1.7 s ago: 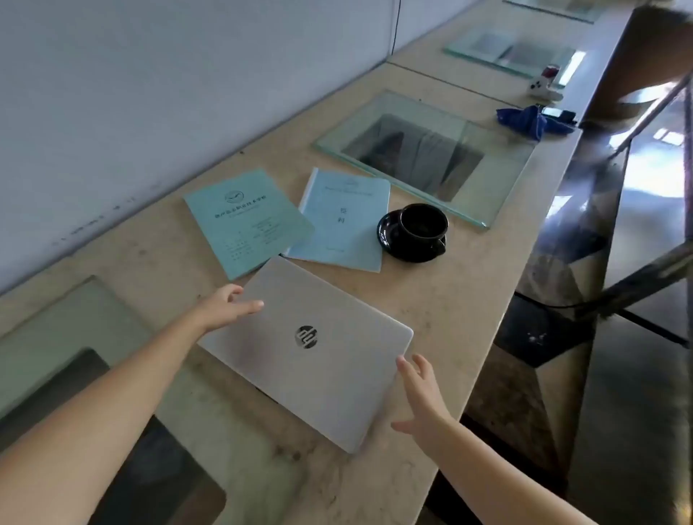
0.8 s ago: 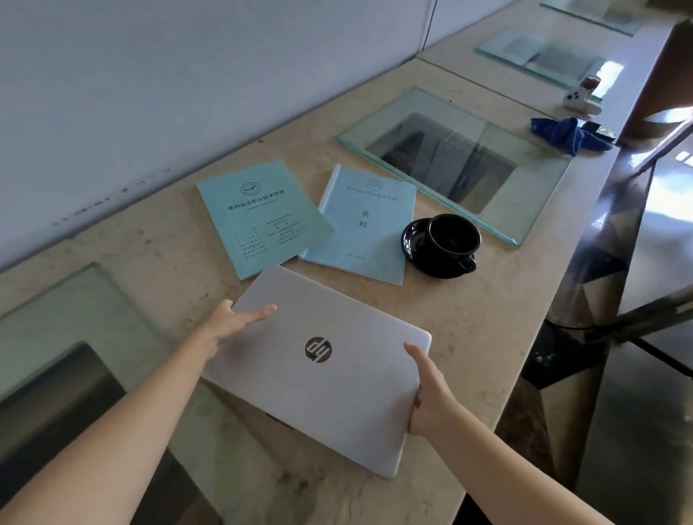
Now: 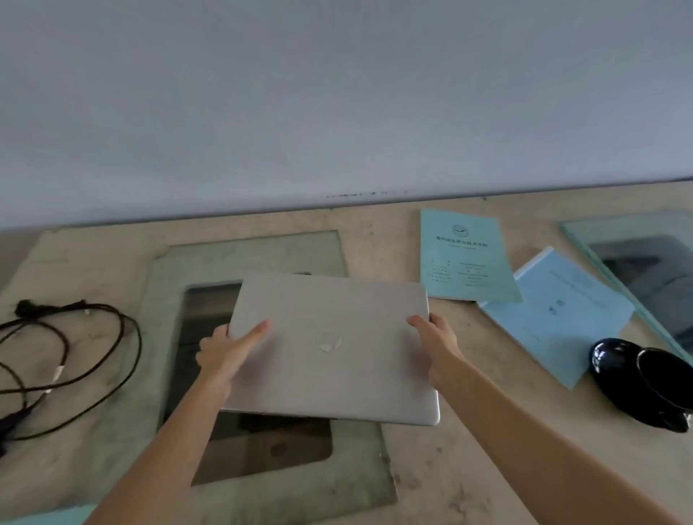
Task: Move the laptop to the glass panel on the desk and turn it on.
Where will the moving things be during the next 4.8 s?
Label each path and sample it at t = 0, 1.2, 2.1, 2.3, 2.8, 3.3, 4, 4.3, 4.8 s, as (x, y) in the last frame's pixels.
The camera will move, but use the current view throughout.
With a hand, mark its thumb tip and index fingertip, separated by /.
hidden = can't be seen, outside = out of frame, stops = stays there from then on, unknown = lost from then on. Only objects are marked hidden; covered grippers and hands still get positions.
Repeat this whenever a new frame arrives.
silver HP laptop: (330, 349) (265, 386) (258, 387) (255, 388) (254, 385) (253, 385) (250, 386) (248, 387) (246, 378)
left hand: (266, 317)/(239, 326) (192, 392)/(165, 393) (184, 403)/(134, 389) (191, 420)/(136, 391) (187, 478)/(133, 418) (188, 476)/(128, 424) (182, 475)/(105, 427) (174, 469)/(143, 435) (173, 471)/(144, 429)
right hand: (409, 316)/(416, 313) (335, 355)/(341, 343) (311, 360)/(337, 344) (278, 377)/(314, 336) (249, 464)/(238, 393) (247, 463)/(233, 418) (239, 457)/(221, 422) (231, 442)/(215, 409) (217, 318)/(212, 297)

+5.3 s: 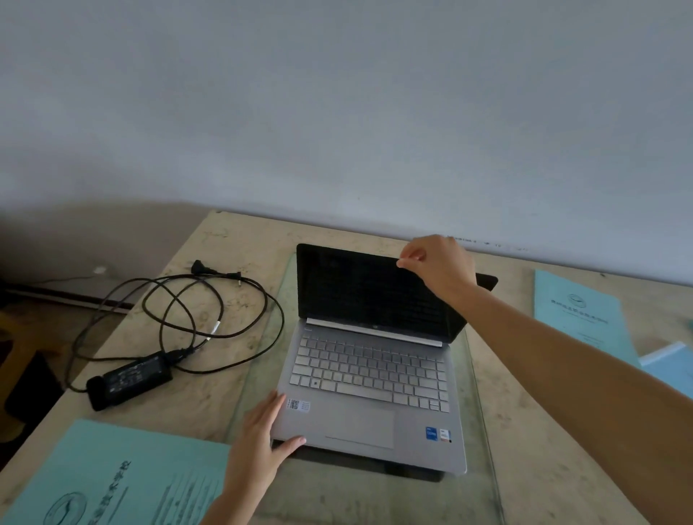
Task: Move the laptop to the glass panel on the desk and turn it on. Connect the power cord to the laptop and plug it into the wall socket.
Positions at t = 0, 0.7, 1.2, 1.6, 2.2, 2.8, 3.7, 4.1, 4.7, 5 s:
black power cord with adapter: (175, 336) (175, 336) (175, 336) (175, 336) (175, 336) (175, 336) (166, 318) (170, 324) (211, 331) (242, 326)
left hand: (305, 440)/(282, 392) (304, 439)/(282, 395) (303, 432)/(282, 392) (261, 453)/(240, 420) (153, 415)/(147, 392) (148, 344)/(145, 332) (200, 316)/(201, 312) (245, 382)/(243, 380) (427, 438)/(415, 434) (487, 468)/(474, 463)
right hand: (397, 260)/(400, 261) (400, 246)/(401, 246) (401, 249)/(400, 246) (370, 247)/(368, 230) (223, 357)/(218, 349) (228, 371)/(220, 360) (237, 278)/(223, 285) (282, 289)/(266, 293) (440, 336)/(431, 336) (483, 372)/(476, 366)

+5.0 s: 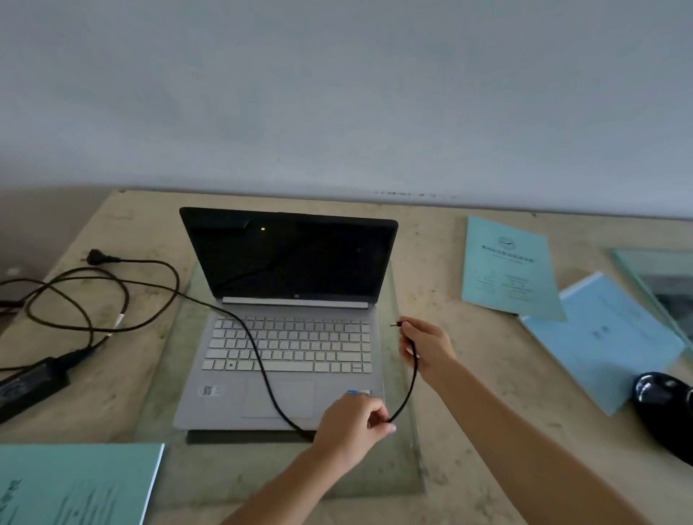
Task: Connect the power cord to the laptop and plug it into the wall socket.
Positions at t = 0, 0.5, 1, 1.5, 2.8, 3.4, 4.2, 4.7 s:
black power cord with adapter: (119, 320) (135, 320) (150, 314) (146, 317) (169, 312) stops
left hand: (398, 423)/(389, 419) (324, 358)/(326, 347) (241, 359)/(215, 350) (239, 357)/(221, 349) (246, 354)/(208, 355) stops
right hand: (402, 328)/(395, 323) (395, 328)/(393, 325) (387, 322)/(387, 320) (390, 324)/(385, 321) (393, 319)/(384, 319) (391, 325)/(381, 324) (385, 324)/(380, 322) (385, 323)/(379, 323)

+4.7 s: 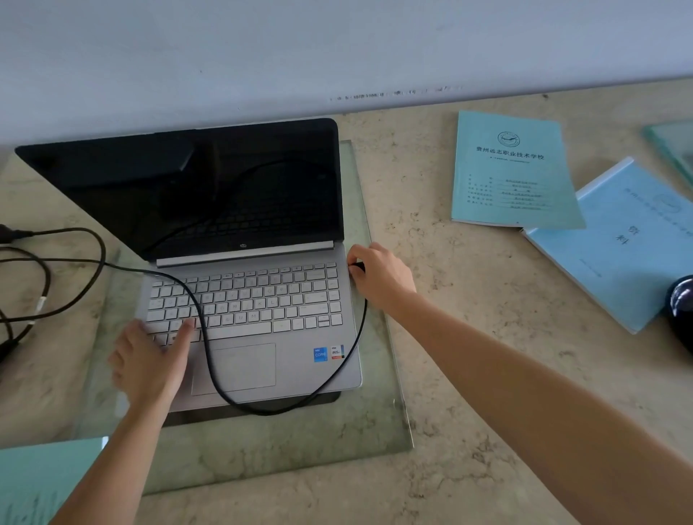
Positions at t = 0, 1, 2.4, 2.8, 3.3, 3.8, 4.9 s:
black power cord with adapter: (67, 294) (66, 295) (74, 291) (71, 292) (66, 295) (63, 296) outside
left hand: (191, 320)/(151, 331) (189, 323)/(148, 328) (194, 328)/(144, 325) (195, 326)/(143, 322) (191, 326)/(140, 321) (188, 325)/(140, 322) outside
right hand: (356, 263)/(350, 264) (361, 265)/(357, 263) (358, 250)/(350, 255) (357, 250)/(349, 255) (364, 255)/(354, 246) (363, 255)/(354, 246) (43, 415)/(13, 398)

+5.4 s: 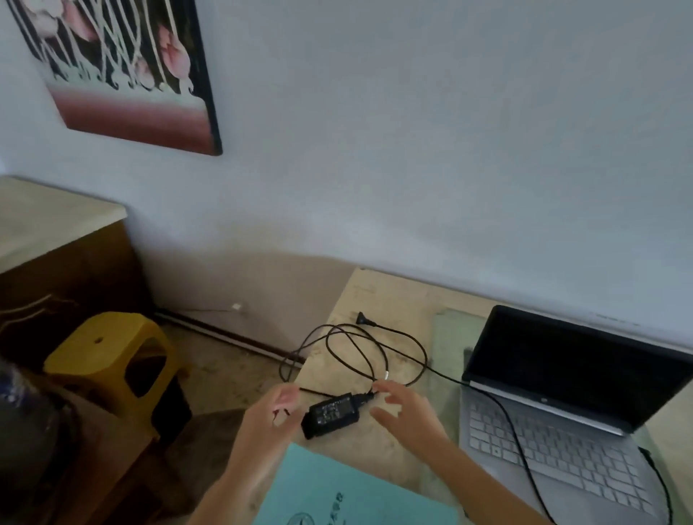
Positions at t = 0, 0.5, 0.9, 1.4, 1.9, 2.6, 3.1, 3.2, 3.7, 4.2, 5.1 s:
black power cord with adapter: (357, 379) (357, 379) (373, 367) (377, 367) (363, 348) (211, 239) (69, 242) (69, 253) (161, 249) (205, 282) (232, 322)
left hand: (306, 406)/(303, 386) (374, 338)/(372, 339) (371, 312)/(377, 318) (373, 316)/(377, 321) (375, 273)/(377, 272) (165, 183)/(175, 182) (69, 190)/(61, 196) (80, 201)/(73, 207) (156, 231)/(164, 238) (200, 269)/(204, 269) (230, 316)/(232, 319)
right hand: (368, 408)/(369, 380) (385, 377)/(391, 359) (387, 345)/(390, 333) (383, 324)/(383, 316) (375, 284)/(365, 277) (168, 189)/(171, 181) (50, 164)/(27, 151) (56, 177)/(32, 165) (160, 226)/(147, 218) (212, 245)/(213, 238) (253, 286)/(242, 274)

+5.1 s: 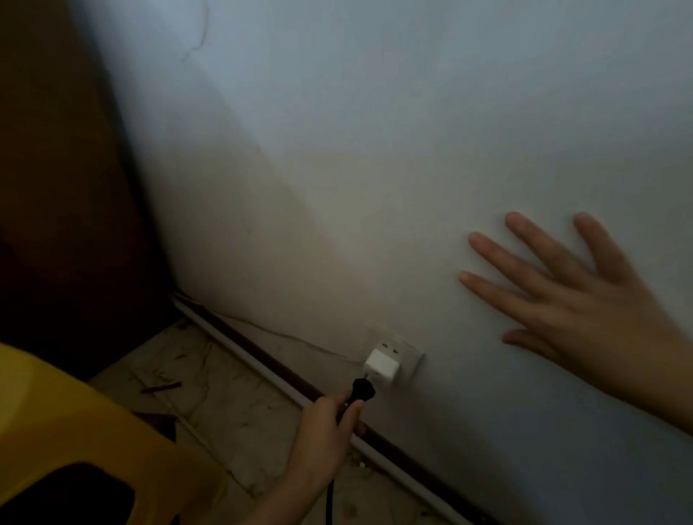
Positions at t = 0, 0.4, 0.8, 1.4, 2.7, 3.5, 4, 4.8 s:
black power cord with adapter: (352, 401) (356, 405) (359, 406) (360, 400) (363, 395) (363, 396) (363, 392) (367, 385)
left hand: (363, 397)/(370, 411) (365, 399)/(370, 420) (366, 400)/(372, 411) (364, 395)/(363, 404) (368, 394)/(358, 399) (371, 392)/(363, 406) (368, 389)/(369, 402) (375, 383)/(369, 404)

